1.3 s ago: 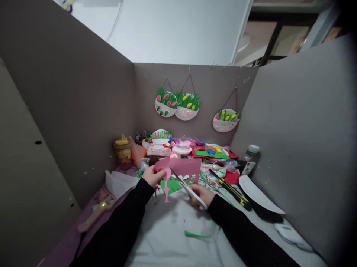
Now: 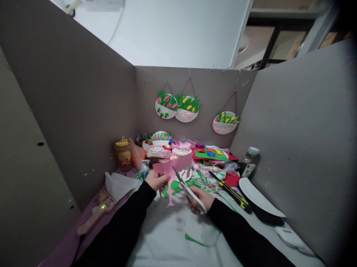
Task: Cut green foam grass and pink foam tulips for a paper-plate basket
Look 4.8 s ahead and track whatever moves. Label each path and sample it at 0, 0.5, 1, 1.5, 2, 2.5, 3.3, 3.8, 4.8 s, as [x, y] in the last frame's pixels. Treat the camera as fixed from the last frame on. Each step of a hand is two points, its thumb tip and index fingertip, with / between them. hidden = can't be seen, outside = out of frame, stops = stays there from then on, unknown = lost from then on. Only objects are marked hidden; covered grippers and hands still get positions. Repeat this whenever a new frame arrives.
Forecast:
pink foam sheet: [173, 168] [177, 171] [178, 174] [172, 170] [172, 178] [169, 165] [167, 166] [170, 167] [170, 170]
left hand: [170, 176]/[166, 182] [168, 174]/[164, 179] [167, 171]/[165, 173] [165, 170]/[159, 174] [159, 166]/[155, 160] [169, 169]/[167, 172] [168, 171]/[166, 177] stops

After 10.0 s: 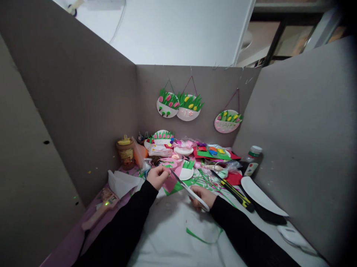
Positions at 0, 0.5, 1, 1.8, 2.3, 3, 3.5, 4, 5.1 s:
white-handled scissors: [188, 188] [188, 189] [188, 189] [188, 189] [188, 187] [191, 181] [191, 176] [193, 173] [217, 167]
pink foam sheet: [172, 172] [171, 169] [170, 168] [171, 167] [173, 169] [171, 171] [172, 173] [175, 169] [194, 183]
left hand: [169, 171]/[169, 176] [170, 170]/[169, 175] [168, 171]/[168, 175] [168, 172]/[169, 174] [169, 171]/[168, 174] [183, 189]/[182, 184] [161, 180]/[165, 179] [168, 175]/[168, 177] unknown
right hand: [194, 205]/[192, 198] [195, 205]/[192, 198] [195, 206]/[192, 199] [195, 206]/[191, 199] [193, 203]/[191, 197] [186, 191]/[191, 187] [188, 182]/[194, 182] [187, 182]/[190, 180] [208, 184]/[204, 170]

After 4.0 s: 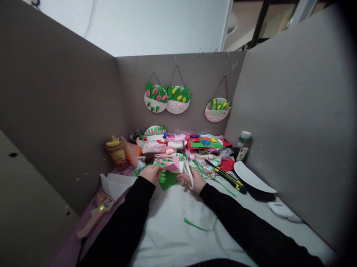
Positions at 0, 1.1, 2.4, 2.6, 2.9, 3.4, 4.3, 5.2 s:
white-handled scissors: [187, 166] [208, 157] [201, 159] [187, 169] [183, 169] [185, 179] stops
pink foam sheet: [168, 164] [186, 176] [156, 158] [158, 162] [161, 169] [150, 155] [163, 171] [163, 170]
green foam sheet: [169, 179] hidden [176, 190] stops
paper-plate basket with green grass: [178, 165] hidden [183, 173] [180, 172] stops
right hand: [181, 176]/[184, 173] [201, 175]/[197, 161] [194, 170]/[194, 168] [186, 180]/[187, 177] [179, 179]/[180, 176] [188, 191]/[188, 188] [184, 196]/[184, 189] [186, 195]/[185, 188]

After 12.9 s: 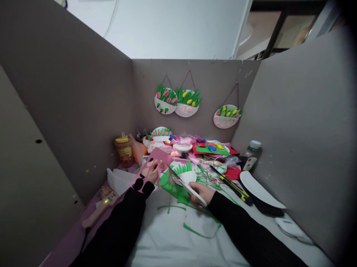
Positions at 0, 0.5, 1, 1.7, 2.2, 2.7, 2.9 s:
pink foam sheet: [155, 166] [166, 169] [165, 169] [164, 169] stops
left hand: [163, 163]/[161, 167] [155, 155]/[159, 159] unknown

